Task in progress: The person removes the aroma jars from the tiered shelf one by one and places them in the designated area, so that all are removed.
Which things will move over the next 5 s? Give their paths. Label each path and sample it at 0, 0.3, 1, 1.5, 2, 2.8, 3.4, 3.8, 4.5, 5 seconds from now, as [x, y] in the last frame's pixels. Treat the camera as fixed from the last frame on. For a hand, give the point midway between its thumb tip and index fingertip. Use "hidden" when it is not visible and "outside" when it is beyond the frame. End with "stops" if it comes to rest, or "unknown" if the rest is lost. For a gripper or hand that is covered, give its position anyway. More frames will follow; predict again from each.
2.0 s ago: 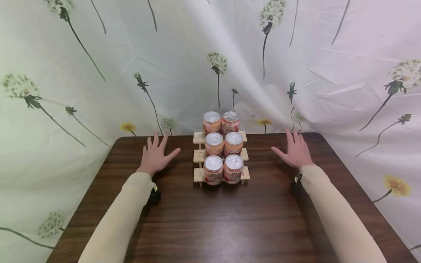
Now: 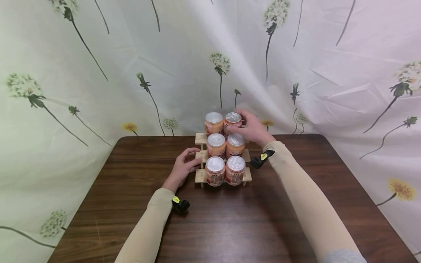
orange aroma jar with silver lid: [233, 123] [233, 123] [250, 120] [264, 123] [264, 135] [261, 148] stops
right hand: [222, 121] [222, 122] [239, 114] [254, 117] [254, 131] [252, 143] [252, 144] [252, 145] [230, 122] [212, 119]

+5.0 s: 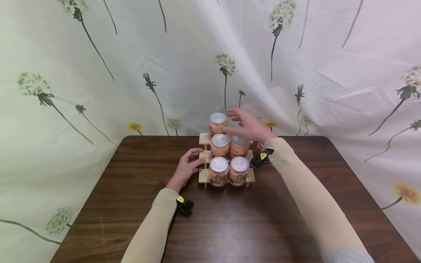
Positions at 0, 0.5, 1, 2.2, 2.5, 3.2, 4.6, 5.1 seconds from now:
orange aroma jar with silver lid: [218, 123] [218, 123] [218, 123] [240, 114] [251, 114] [269, 124] [289, 138] [287, 147]
right hand: [216, 119] [208, 119] [207, 120] [230, 107] [241, 106] [258, 115] [280, 130] [278, 140]

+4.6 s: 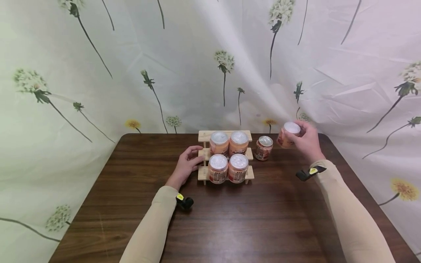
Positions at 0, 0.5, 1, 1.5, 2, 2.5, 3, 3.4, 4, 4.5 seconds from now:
orange aroma jar with silver lid: [288, 135] [285, 145] [284, 149] stops
right hand: [279, 128] [277, 137] [276, 142] [275, 142] [276, 134] [253, 131] [235, 137] [229, 140] [228, 140] [230, 137]

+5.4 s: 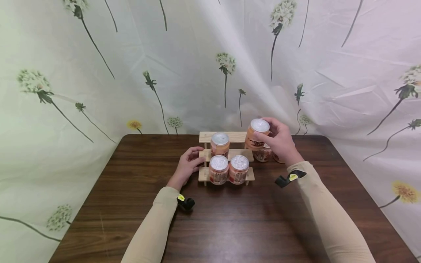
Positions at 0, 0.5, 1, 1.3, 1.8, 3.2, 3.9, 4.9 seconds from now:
orange aroma jar with silver lid: [257, 134] [265, 138] [271, 144] [272, 149] [271, 156] [269, 166] stops
right hand: [248, 127] [256, 131] [262, 136] [263, 142] [262, 149] [260, 160] [261, 159] [236, 135]

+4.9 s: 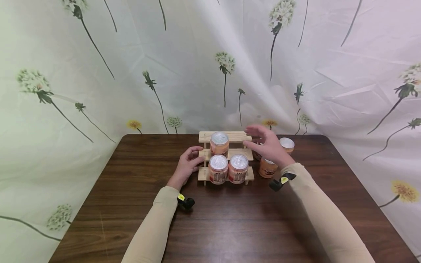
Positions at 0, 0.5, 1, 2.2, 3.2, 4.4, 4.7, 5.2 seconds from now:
orange aroma jar with silver lid: [219, 144] [219, 144] [219, 143] [231, 136] [274, 139] [295, 157] [291, 162] [289, 165]
right hand: [235, 135] [213, 139] [209, 141] [220, 131] [265, 133] [286, 151] [282, 156] [279, 160]

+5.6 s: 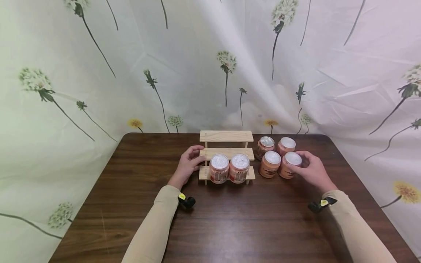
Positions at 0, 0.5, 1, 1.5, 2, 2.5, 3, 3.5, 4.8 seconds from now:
orange aroma jar with silver lid: [239, 169] [239, 169] [239, 169] [239, 169] [239, 169] [239, 168] [239, 169] [241, 170] [266, 174]
right hand: [281, 160] [281, 159] [278, 149] [244, 160] [235, 162] [230, 164] [229, 163] [231, 164] [258, 170]

